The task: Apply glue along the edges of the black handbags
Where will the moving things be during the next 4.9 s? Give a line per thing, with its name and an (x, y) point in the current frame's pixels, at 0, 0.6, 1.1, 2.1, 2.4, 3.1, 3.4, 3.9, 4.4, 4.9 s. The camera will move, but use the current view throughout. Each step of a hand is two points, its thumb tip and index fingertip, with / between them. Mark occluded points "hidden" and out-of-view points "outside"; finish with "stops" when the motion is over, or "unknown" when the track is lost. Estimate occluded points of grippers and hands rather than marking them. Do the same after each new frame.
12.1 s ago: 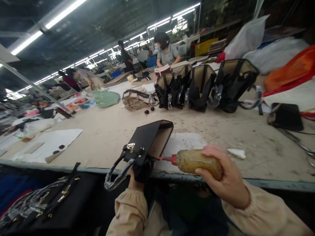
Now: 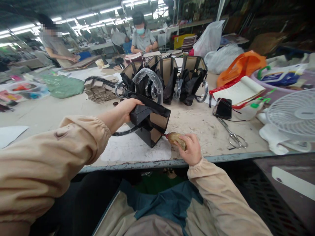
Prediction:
black handbag: (149, 122) (152, 121) (154, 121) (157, 119) stops
glue bottle with red nozzle: (177, 140) (176, 140) (176, 140) (177, 140) (178, 138) (180, 136) (180, 137) (180, 135) (185, 131) (184, 133)
left hand: (143, 106)/(144, 102) (147, 104)/(149, 102) (150, 102)/(151, 100) (157, 99)/(157, 96) (157, 99)/(157, 96) (157, 99)/(157, 96) stops
right hand: (176, 143)/(178, 138) (175, 142)/(177, 138) (176, 142)/(179, 137) (178, 143)/(176, 138) (179, 141)/(179, 136) (185, 142)/(178, 137) (184, 143)/(178, 138) (185, 141)/(180, 136) (188, 138)/(186, 132) (183, 136)/(186, 131)

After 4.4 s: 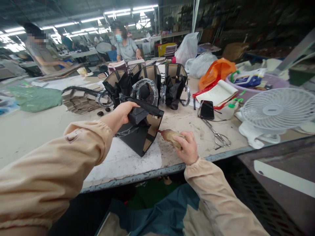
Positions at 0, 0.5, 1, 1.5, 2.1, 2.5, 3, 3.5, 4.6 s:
glue bottle with red nozzle: (172, 137) (171, 139) (167, 143) (175, 136) (172, 138) (178, 129) (180, 129) (184, 127) (187, 123)
right hand: (176, 144)/(173, 138) (171, 143)/(173, 137) (167, 145)/(169, 140) (177, 140)/(177, 135) (173, 142)/(173, 137) (179, 133)/(182, 128) (181, 132)/(184, 128) (185, 129)/(188, 126) (188, 123)/(193, 121)

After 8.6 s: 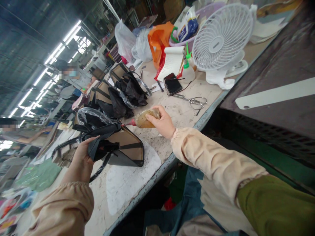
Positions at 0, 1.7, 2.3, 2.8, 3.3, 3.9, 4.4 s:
black handbag: (120, 146) hidden (119, 145) (119, 145) (120, 146) (119, 146) (113, 152)
glue bottle with red nozzle: (147, 119) (147, 121) (149, 120) (147, 120) (148, 120) (147, 123) (156, 114)
right hand: (147, 116)/(151, 112) (146, 118)/(150, 114) (148, 116)/(153, 113) (147, 117)/(151, 113) (147, 117)/(152, 113) (146, 119)/(150, 115) (157, 109)/(153, 110)

